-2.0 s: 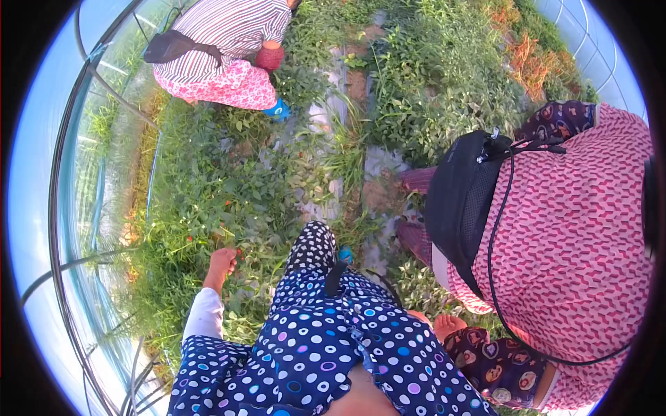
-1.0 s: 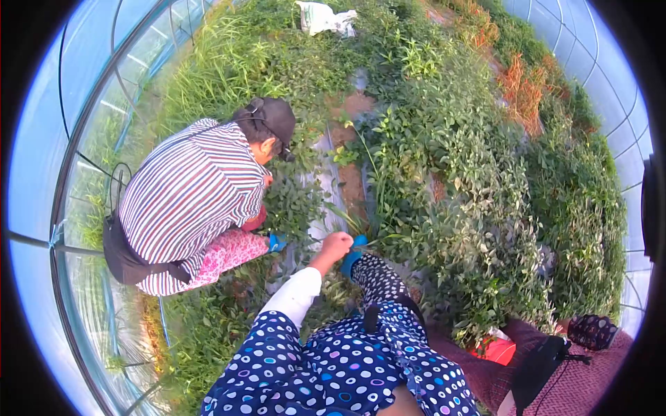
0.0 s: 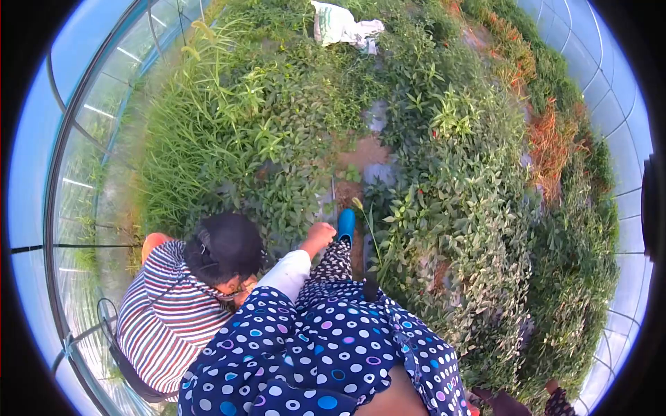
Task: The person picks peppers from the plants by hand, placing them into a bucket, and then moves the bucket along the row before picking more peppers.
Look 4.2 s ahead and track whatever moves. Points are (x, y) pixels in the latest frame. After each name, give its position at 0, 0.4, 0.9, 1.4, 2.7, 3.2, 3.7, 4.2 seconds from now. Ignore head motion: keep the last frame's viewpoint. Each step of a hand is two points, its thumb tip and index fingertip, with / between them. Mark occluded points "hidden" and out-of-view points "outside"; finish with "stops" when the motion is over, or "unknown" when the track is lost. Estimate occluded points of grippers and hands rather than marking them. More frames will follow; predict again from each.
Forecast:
orange plastic bucket: hidden hidden (441, 162) (426, 81) (345, 59) stops
left hand: (336, 230)/(335, 232) (320, 159)/(319, 162) (287, 115)/(288, 118) (304, 94)/(305, 96) (335, 62)/(335, 63) (336, 63)/(333, 67) (327, 71)/(325, 74) (327, 70)/(328, 74)
right hand: (445, 327)/(445, 325) (465, 267)/(466, 267) (468, 176)/(469, 176) (448, 73)/(447, 72) (353, 63)/(352, 67) (375, 70)/(376, 72) (369, 66)/(369, 68) (368, 68)/(367, 68)

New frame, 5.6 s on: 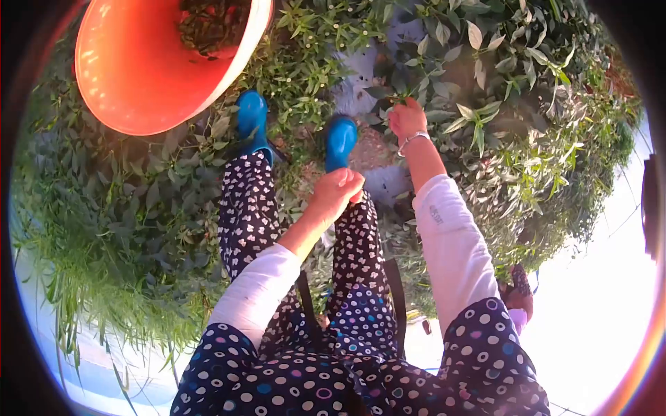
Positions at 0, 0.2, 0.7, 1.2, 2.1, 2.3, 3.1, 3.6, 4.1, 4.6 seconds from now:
handful of green peppers: hidden hidden hidden hidden (473, 143) (437, 136) hidden hidden hidden (392, 115)
leafy pepper plant branch: hidden hidden hidden hidden hidden hidden hidden hidden (469, 132) (423, 94)
left hand: (360, 180)/(361, 185) (357, 151)/(360, 154) (354, 136)/(356, 137) (372, 146)/(371, 141) (370, 148)/(371, 146) (366, 146)/(367, 144) (356, 131)/(352, 130) (360, 128)/(352, 122) (393, 134)/(381, 117) (404, 121)/(390, 98)
right hand: (399, 106)/(400, 98) (412, 86)/(419, 88) (473, 110)/(463, 108) (473, 113)/(463, 108) (462, 138)/(471, 134) (426, 133)/(436, 127) (422, 86)/(423, 75) (425, 74)/(428, 67) (482, 103)/(467, 84) (408, 100)/(408, 89)

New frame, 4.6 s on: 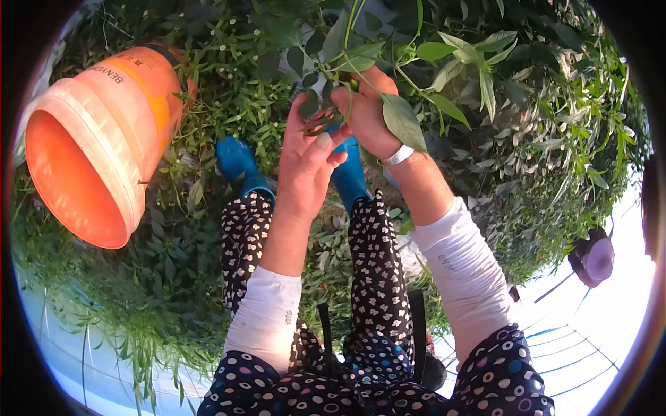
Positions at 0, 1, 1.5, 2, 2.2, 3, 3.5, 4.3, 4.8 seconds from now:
handful of green peppers: (325, 122) (328, 149) hidden hidden hidden hidden hidden hidden (288, 96)
leafy pepper plant branch: (354, 68) (334, 66) (302, 62) (300, 63) (299, 63) (307, 60) (342, 73) (342, 69) hidden
left hand: (320, 135)/(314, 98) (276, 112)/(307, 101) (271, 121)/(298, 120) (266, 127)/(291, 124) (268, 129)/(291, 124) (285, 132)/(295, 146) (289, 136)/(306, 142) (283, 141)/(306, 126) (252, 153)/(262, 143)
right hand: (337, 87)/(333, 70) (334, 141)/(334, 80) (358, 65)/(356, 57) (386, 106)/(388, 93) (389, 99)/(396, 89) (311, 47)/(312, 32) (335, 95)/(336, 90) (318, 128)/(320, 116) (281, 51)/(282, 43)

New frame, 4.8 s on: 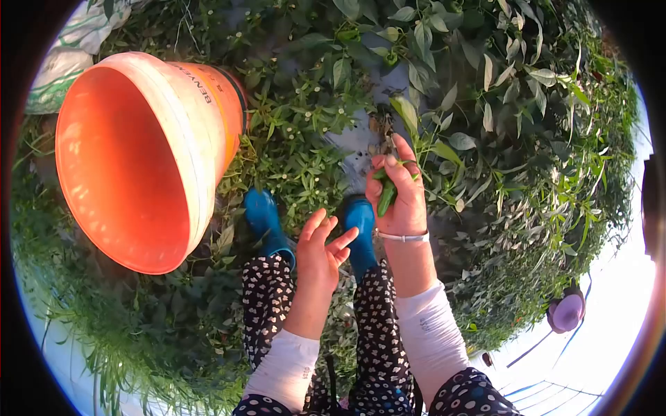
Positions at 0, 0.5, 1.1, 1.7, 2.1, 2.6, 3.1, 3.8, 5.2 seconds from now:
handful of green peppers: (387, 190) (346, 251) (384, 235) (413, 170) (351, 274) hidden hidden hidden hidden
handful of green peppers: hidden hidden hidden hidden hidden hidden hidden (404, 104) (377, 75)
small leafy sprig: (418, 135) (304, 233) (275, 234) hidden hidden hidden hidden hidden hidden
left hand: (326, 221)/(326, 212) (340, 230)/(343, 222) (288, 228)/(303, 219) (312, 231)/(320, 220) (303, 229)/(317, 218) (289, 226)/(310, 218) (286, 227)/(306, 219) (283, 227)/(303, 219) (256, 225)/(277, 213)
right hand: (395, 157)/(386, 144) (332, 260)/(334, 249) (376, 212)/(371, 201) (430, 140)/(412, 137) (369, 263)/(328, 269) (218, 192)/(223, 128) (370, 47)/(388, 46) (408, 76)/(402, 72) (395, 56)/(370, 47)

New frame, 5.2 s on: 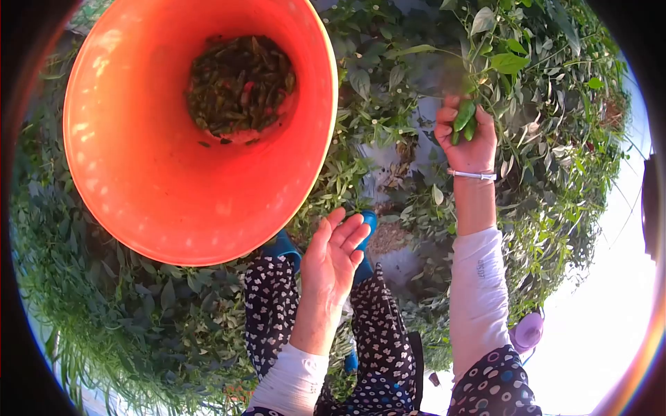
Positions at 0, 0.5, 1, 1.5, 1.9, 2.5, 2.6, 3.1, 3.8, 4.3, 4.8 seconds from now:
orange plastic bucket: (201, 125) (201, 125) (201, 125) (201, 125) (201, 125) (201, 125) (201, 125) (208, 134) (221, 91) (211, 100) (173, 16)
handful of green peppers: (464, 120) (454, 171) (419, 130) (421, 124) (410, 147) (467, 224) (456, 246) hidden hidden hidden hidden
left hand: (322, 222)/(342, 214) (325, 219)/(345, 211) (322, 219)/(343, 210) (322, 220)/(342, 212) (330, 221)/(349, 214) (211, 271)/(227, 257) (161, 281)/(175, 266) (142, 227)/(147, 222) (124, 213)/(125, 208) (128, 217)/(129, 211) (200, 346)/(192, 331)
right hand: (483, 112)/(466, 96) (468, 158)/(454, 131) (421, 111)/(422, 104) (419, 105)/(413, 96) (416, 126)/(406, 127) (467, 202)/(459, 208) (458, 222)/(450, 227) (223, 89)/outside (287, 0)/outside (274, 5)/outside outside

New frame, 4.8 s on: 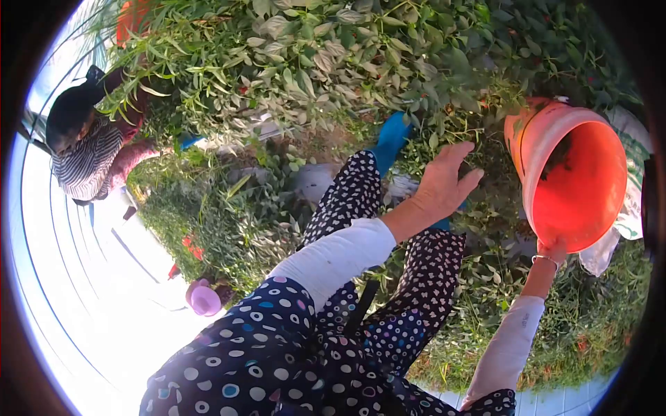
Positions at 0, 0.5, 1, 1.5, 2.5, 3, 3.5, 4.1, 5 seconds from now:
left hand: (477, 178)/(469, 147) (334, 252)/(335, 228) (292, 286)/(293, 280) (288, 299)/(290, 285) (352, 169)/(362, 178) (356, 85)/(360, 70) (354, 125)/(355, 118) (424, 74)/(432, 63) (475, 70)/(489, 78)
right hand: (559, 233)/(558, 228) (557, 242)/(553, 233) (386, 354)/(390, 338) (381, 371)/(386, 362) (421, 149)/(416, 139) (424, 63)/(417, 50) (403, 66)/(403, 52) (452, 117)/(436, 96) (550, 74)/(551, 46)

